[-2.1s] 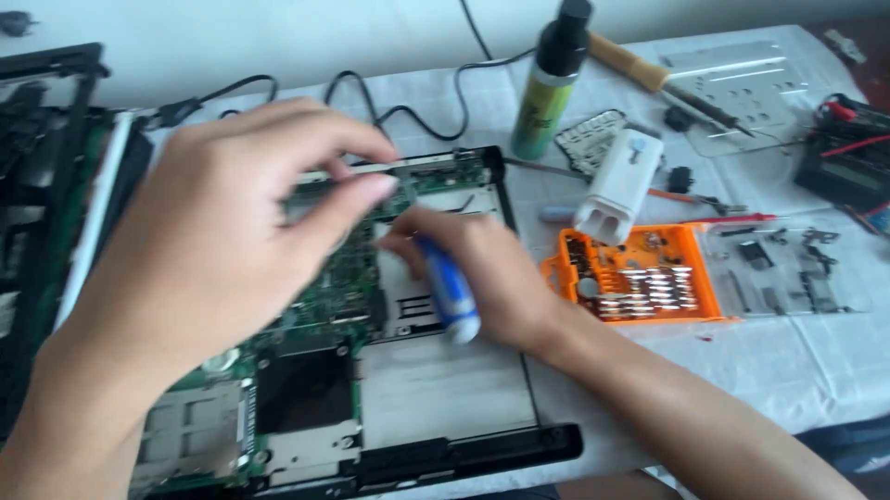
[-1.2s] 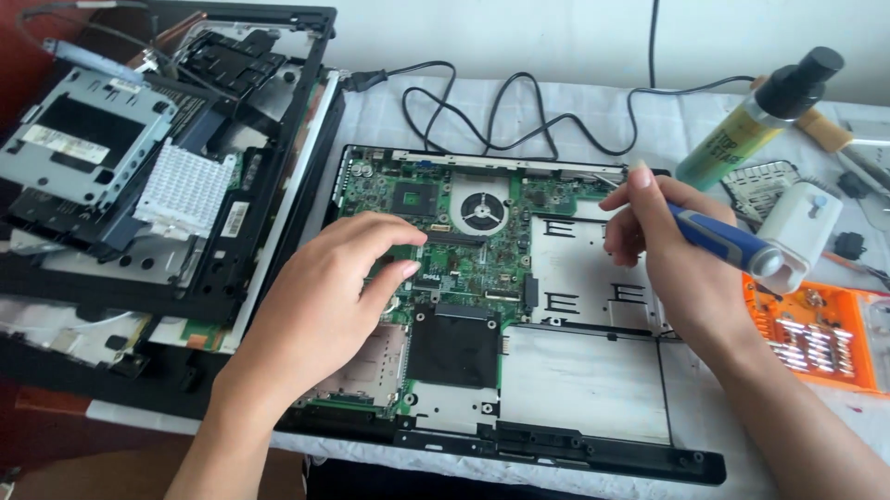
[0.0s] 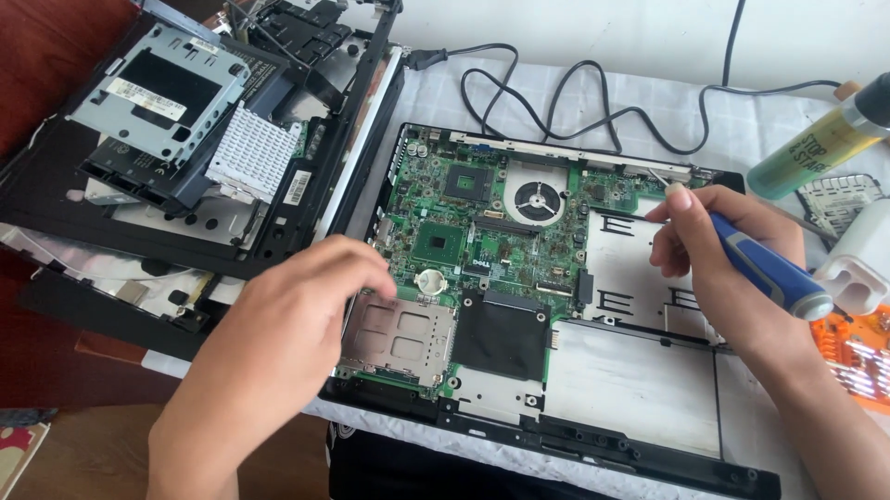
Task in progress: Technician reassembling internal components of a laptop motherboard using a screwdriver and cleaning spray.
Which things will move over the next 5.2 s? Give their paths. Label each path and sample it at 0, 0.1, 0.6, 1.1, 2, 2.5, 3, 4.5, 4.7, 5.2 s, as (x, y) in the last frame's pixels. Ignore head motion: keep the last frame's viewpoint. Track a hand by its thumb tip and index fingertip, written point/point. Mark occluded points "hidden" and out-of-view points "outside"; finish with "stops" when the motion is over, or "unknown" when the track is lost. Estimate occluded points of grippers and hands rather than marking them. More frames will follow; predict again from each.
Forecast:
blue and grey screwdriver: (745, 251) (744, 253) (741, 255) (738, 258) (732, 256) (738, 257) (674, 283) (564, 274) (476, 245) (401, 238)
green spray bottle with black top: (823, 143) (823, 143) (823, 143) (823, 143) (823, 143) (823, 143) (823, 143) (718, 225) (694, 241) (711, 214)
left hand: (336, 308)/(396, 286) (347, 328)/(389, 324) (457, 321)/(453, 319) (500, 362)/(498, 321) (528, 384)/(510, 323) (458, 309)/(454, 301) (463, 305)/(416, 281) (548, 339)/(563, 294) (452, 304)/(474, 262) (372, 285)/(390, 252)
right hand: (672, 187)/(650, 231) (671, 187)/(649, 231) (669, 189)/(650, 232) (664, 193)/(647, 233) (660, 197)/(645, 234) (662, 197)/(646, 234) (612, 244)/(618, 247) (803, 198)/(714, 134) (737, 220)/(670, 164) (698, 131)/(662, 215)

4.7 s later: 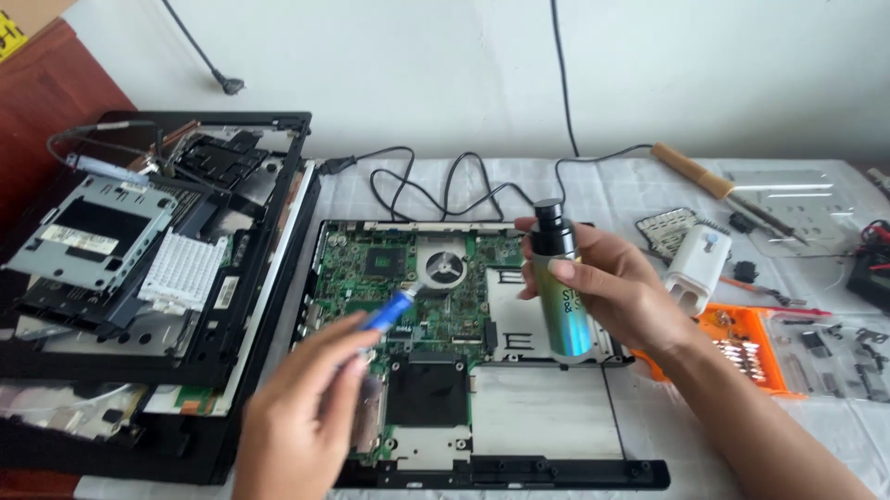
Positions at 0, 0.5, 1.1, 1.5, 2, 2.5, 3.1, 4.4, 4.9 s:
blue and grey screwdriver: (385, 317) (322, 321) (330, 322) (330, 322) (333, 322) (336, 322) (336, 322) (332, 337) (331, 339)
green spray bottle with black top: (560, 282) (567, 259) (591, 255) (608, 253) (593, 258) hidden hidden (454, 206) (406, 216)
left hand: (373, 370)/(386, 331) (300, 367)/(314, 335) (307, 367)/(321, 337) (305, 366)/(323, 337) (310, 366)/(324, 337) (310, 367)/(328, 337) (311, 366)/(327, 337) (308, 374)/(328, 349) (308, 377)/(328, 350)
right hand: (560, 267)/(520, 231) (534, 204)/(534, 266) (530, 207)/(596, 243) (544, 195)/(581, 260) (525, 200)/(555, 261) (522, 221)/(574, 249) (530, 210)/(575, 235) (380, 206)/(430, 224) (331, 214)/(385, 232)

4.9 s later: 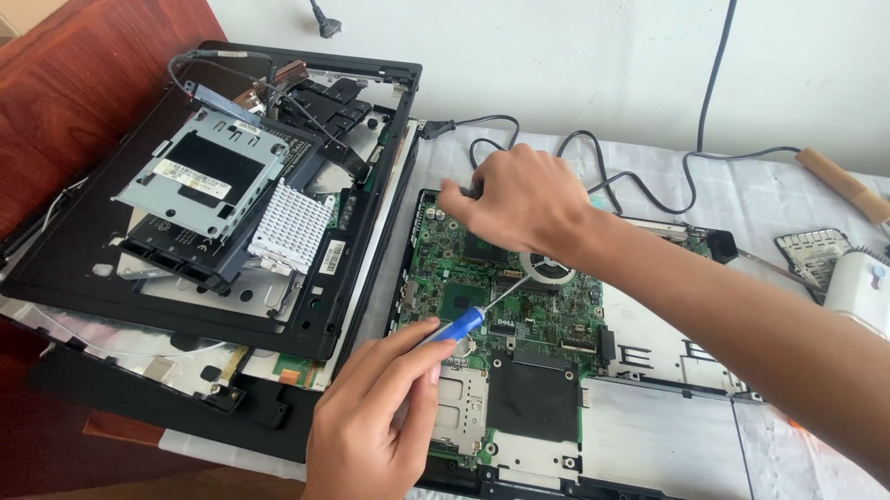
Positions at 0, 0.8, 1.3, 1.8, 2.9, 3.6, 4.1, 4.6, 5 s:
blue and grey screwdriver: (456, 329) (471, 401) (479, 407) (395, 429) (396, 420) (383, 425) (357, 424) (353, 420) (351, 417)
green spray bottle with black top: (535, 197) (556, 245) (533, 268) (569, 276) (694, 265) (718, 253) (784, 312) (812, 313) (822, 422)
left hand: (431, 369)/(451, 341) (455, 434)/(460, 399) (466, 449)/(464, 416) (328, 458)/(338, 422) (333, 434)/(339, 402) (316, 452)/(334, 408) (318, 409)/(332, 397) unknown
right hand: (447, 183)/(510, 212) (456, 240)/(512, 275) (436, 268)/(505, 302) (477, 275)/(539, 312) (590, 238)/(657, 293) (611, 220)/(690, 271) (681, 275)/(700, 317) (712, 278)/(786, 335) (708, 371)/(741, 421)

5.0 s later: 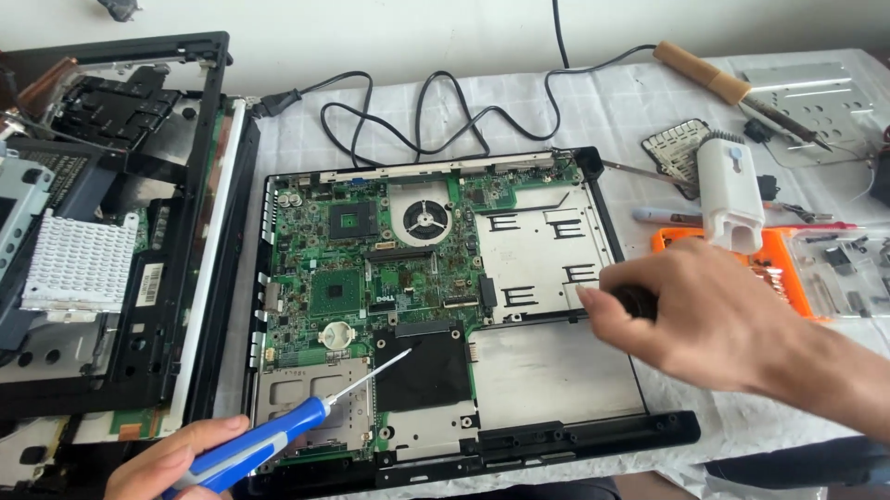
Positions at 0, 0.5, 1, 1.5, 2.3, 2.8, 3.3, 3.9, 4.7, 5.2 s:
blue and grey screwdriver: (278, 431) (275, 428) (241, 444) (208, 458) (117, 464) (128, 453) (160, 437) (101, 442) (98, 452) (159, 428)
green spray bottle with black top: (688, 314) (702, 345) (627, 342) (521, 311) (396, 304) (458, 234) (519, 227) (382, 214) (355, 177) (441, 173)
left hand: (188, 449)/(239, 425) (212, 472)/(202, 429) outside/(132, 483) outside/(96, 499) outside outside outside outside outside outside
right hand: (585, 294)/(626, 331) (589, 327)/(646, 358) (513, 334)/(603, 359) (407, 323)/(491, 344) (282, 338)/(382, 345) (361, 243)/(447, 280) (426, 235)/(470, 264) (287, 230)/(362, 248) (282, 172)/(343, 199) (384, 146)/(440, 190)

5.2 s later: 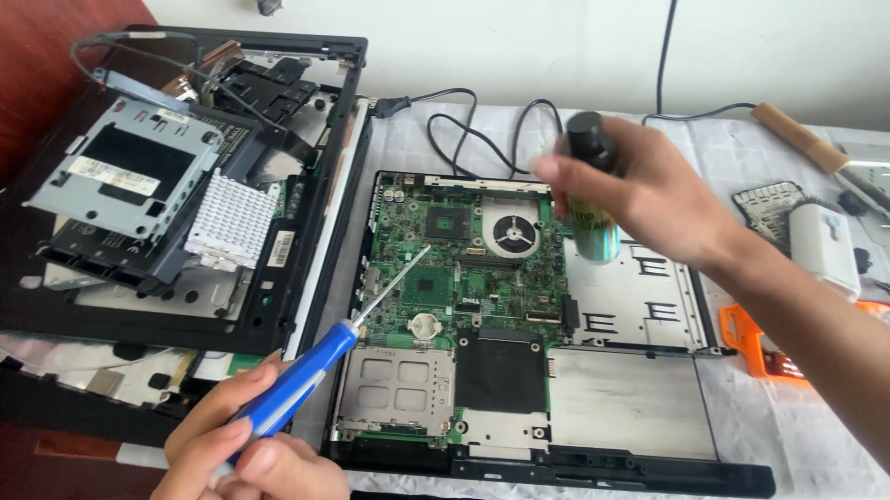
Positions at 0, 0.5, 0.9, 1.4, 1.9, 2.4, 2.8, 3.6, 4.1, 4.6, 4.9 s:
blue and grey screwdriver: (306, 372) (365, 346) (366, 344) (361, 347) (359, 350) (375, 272) (402, 237) (698, 262) (748, 226) (722, 242) (725, 255)
green spray bottle with black top: (590, 192) (645, 204) (588, 197) (606, 167) (653, 118) (654, 119) (653, 122) stops
left hand: (236, 463)/(227, 433) (328, 390)/(311, 366) (325, 387)/(310, 366) (323, 387)/(312, 371) (320, 380)/(313, 364) (338, 309)/(333, 294) (369, 273)/(367, 252) (702, 358)/(731, 366) (545, 299)/(552, 260) (469, 282)/(472, 256) (467, 283)/(471, 262)
right hand: (536, 159)/(566, 207) (570, 161)/(612, 220) (526, 188)/(578, 221) (524, 135)/(574, 190) (639, 53)/(646, 85) (634, 72)/(642, 92) (630, 88)/(633, 108) (665, 304)/(691, 255) (755, 257)/(744, 209) (737, 265)/(712, 230) (742, 266)/(716, 224)

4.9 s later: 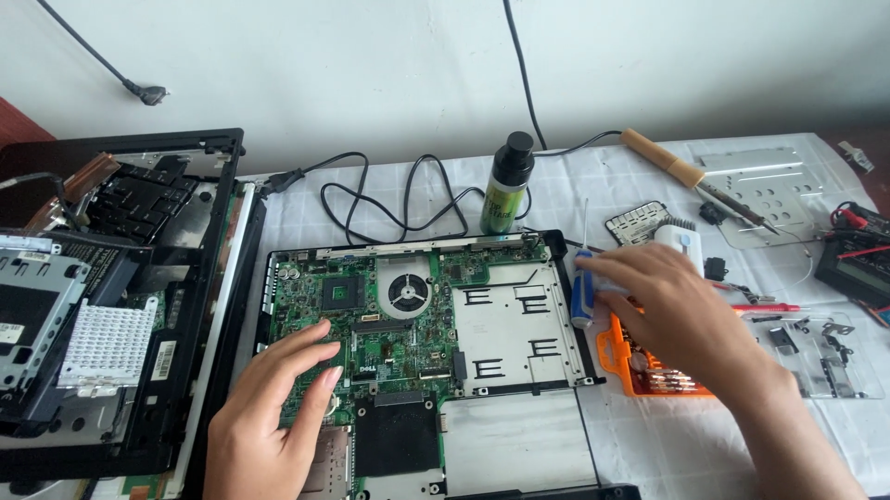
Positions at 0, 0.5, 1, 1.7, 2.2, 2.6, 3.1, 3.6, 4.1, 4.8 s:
white cleaning brush: (679, 253) (680, 264) (586, 300) (509, 277) (554, 259) (543, 331) (561, 312) (573, 306) (561, 279) (556, 247)
left hand: (331, 374)/(339, 349) (326, 378)/(334, 348) (330, 388)/(338, 354) (499, 320)/(505, 282) (560, 290)/(549, 263) (553, 369)/(547, 339) (577, 351)/(582, 305) (579, 341)/(581, 307) (611, 319)/(573, 294) (577, 287)/(581, 245)
right hand: (602, 300)/(578, 263) (653, 289)/(676, 243) (615, 296)/(575, 266) (589, 229)/(545, 237) (588, 247)/(567, 246) (578, 243)/(558, 239) (577, 246)/(559, 239) (578, 248)/(560, 240) (580, 247)/(560, 240) (587, 247)/(564, 242)

